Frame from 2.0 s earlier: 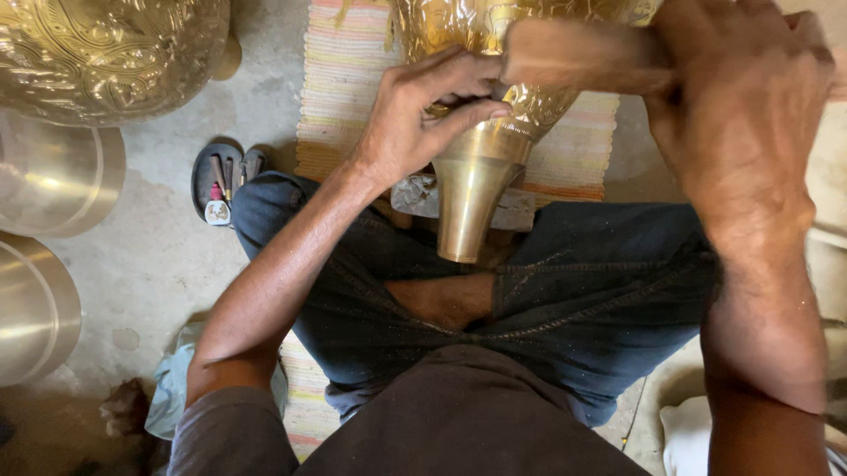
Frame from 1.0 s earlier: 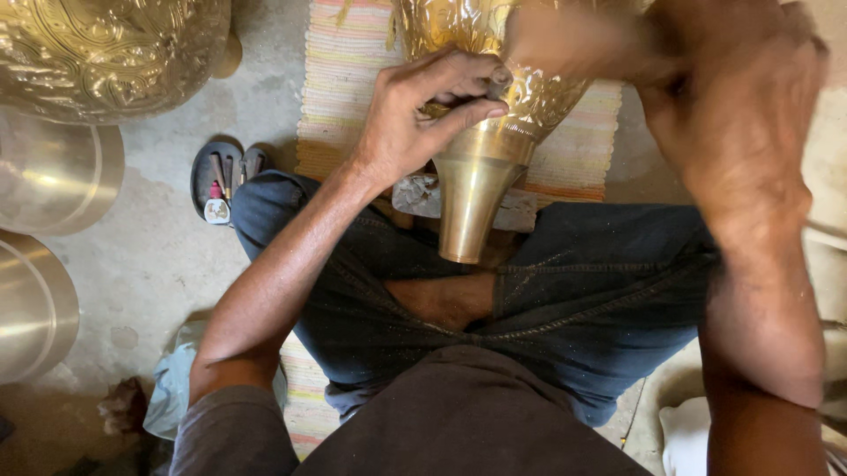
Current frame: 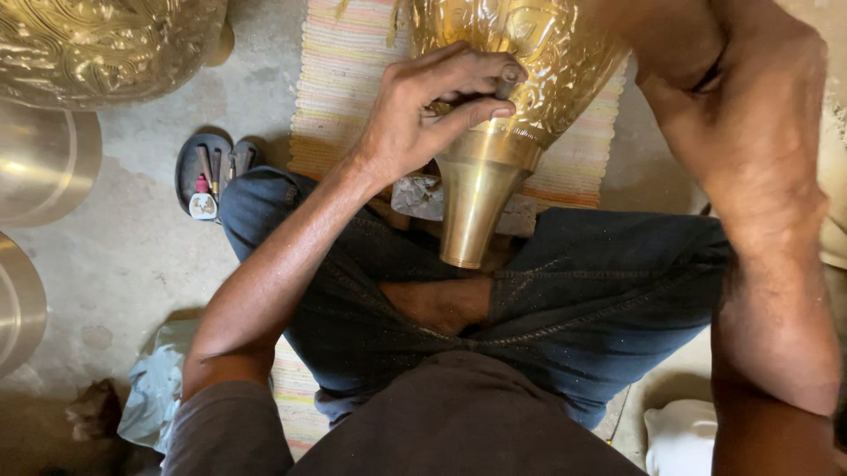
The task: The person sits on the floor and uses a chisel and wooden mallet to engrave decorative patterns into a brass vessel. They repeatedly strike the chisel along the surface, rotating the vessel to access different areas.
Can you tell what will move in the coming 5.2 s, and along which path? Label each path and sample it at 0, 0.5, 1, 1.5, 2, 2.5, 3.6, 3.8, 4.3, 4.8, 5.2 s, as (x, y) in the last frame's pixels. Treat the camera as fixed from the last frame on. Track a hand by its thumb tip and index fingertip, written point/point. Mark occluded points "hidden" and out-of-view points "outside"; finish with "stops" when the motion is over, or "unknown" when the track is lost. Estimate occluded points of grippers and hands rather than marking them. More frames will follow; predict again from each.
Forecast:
engraved brass vessel: (506, 79) (506, 79) (506, 79) (506, 79) (506, 79) (506, 79) (531, 2) (527, 16) (527, 9) (518, 16) (524, 9)
wooden mallet: (668, 33) (656, 24) (635, 45) (634, 58) (640, 53) (649, 43) hidden hidden hidden (615, 133) (617, 107)
small metal chisel: (506, 82) (503, 83) (496, 91) (493, 94) (489, 90) (478, 89) hidden hidden outside outside outside
left hand: (496, 113)/(502, 72) (494, 113)/(499, 76) (492, 116)/(490, 79) (491, 113)/(489, 79) (485, 114)/(484, 90) (476, 103)/(470, 83) outside outside outside outside outside
right hand: (671, 84)/(686, 32) (671, 75)/(676, 33) (658, 75)/(665, 43) (649, 66)/(667, 34) (665, 68)/(677, 30) (693, 38)/(690, 16) outside outside outside (569, 4)/outside outside

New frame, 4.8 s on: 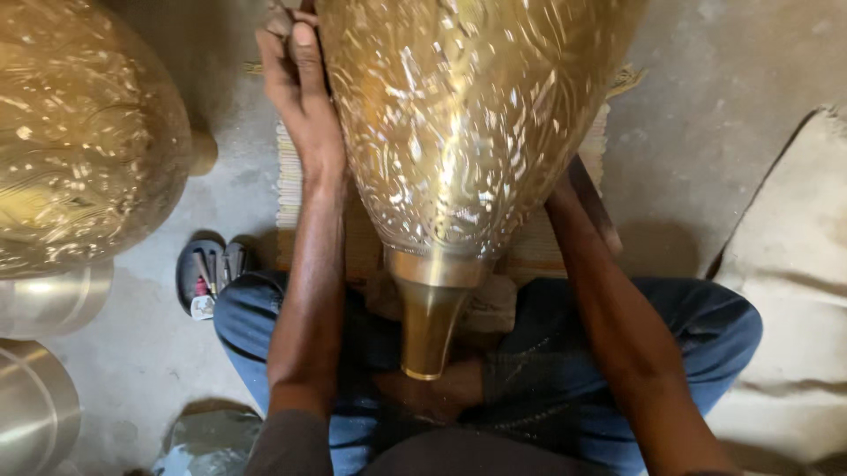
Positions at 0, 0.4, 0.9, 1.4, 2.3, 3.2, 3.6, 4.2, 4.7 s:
engraved brass vessel: (466, 119) (466, 119) (462, 173) stops
wooden mallet: (594, 205) (593, 180) (591, 148) (679, 230) (697, 253) (676, 243) (660, 259) (649, 239) (651, 255)
small metal chisel: (279, 21) (280, 30) (475, 206) (518, 209) (531, 213) (525, 216) (516, 214) (518, 217) (509, 213)
left hand: (298, 33)/(310, 27) (306, 35)/(319, 42) (477, 229)/(470, 210) (517, 234)/(526, 200) (518, 239)/(532, 199) (513, 243)/(527, 201) (508, 241)/(520, 199) (511, 246)/(518, 203) (504, 241)/(511, 197)
right hand: (527, 85)/(506, 70) (541, 73)/(527, 52) (545, 152)/(585, 131) (600, 212)/(704, 162) (646, 241)/(667, 236) (648, 245)/(689, 232) (634, 242)/(668, 237) (630, 234)/(683, 205) (637, 237)/(670, 225)

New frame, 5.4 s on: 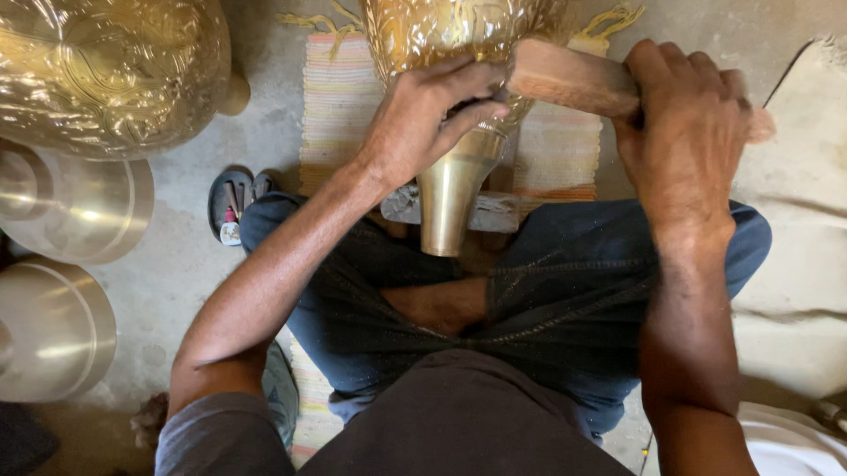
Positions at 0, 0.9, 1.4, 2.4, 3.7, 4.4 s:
wooden mallet: (625, 90) (605, 81) (612, 93) (605, 86) (597, 85) (579, 64)
small metal chisel: (502, 93) (502, 99) (493, 102) (488, 102) (478, 98) (478, 95)
left hand: (501, 115)/(504, 77) (492, 130)/(495, 95) (489, 128)/(494, 87) (484, 130)/(485, 89) (477, 126)/(475, 87) (469, 123)/(472, 86)
right hand: (624, 90)/(638, 77) (613, 105)/(629, 79) (610, 96)/(630, 76) (610, 94)/(618, 75) (609, 93)/(619, 84) (611, 75)/(615, 57)

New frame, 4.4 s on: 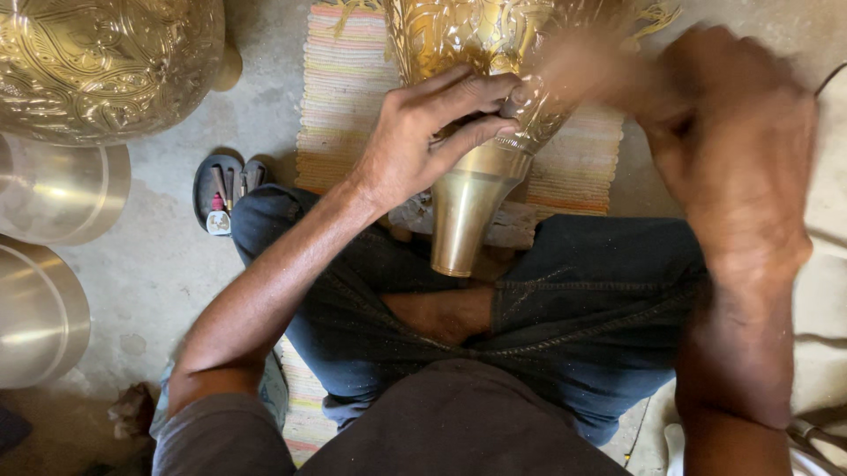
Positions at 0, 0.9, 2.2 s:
wooden mallet: (635, 82) (670, 57) (630, 81)
small metal chisel: (513, 103) (505, 99) (488, 103)
left hand: (500, 133)/(507, 92) (494, 131)/(500, 91) (489, 124)/(485, 83)
right hand: (669, 98)/(681, 80) (653, 100)/(669, 81) (636, 80)/(652, 64)

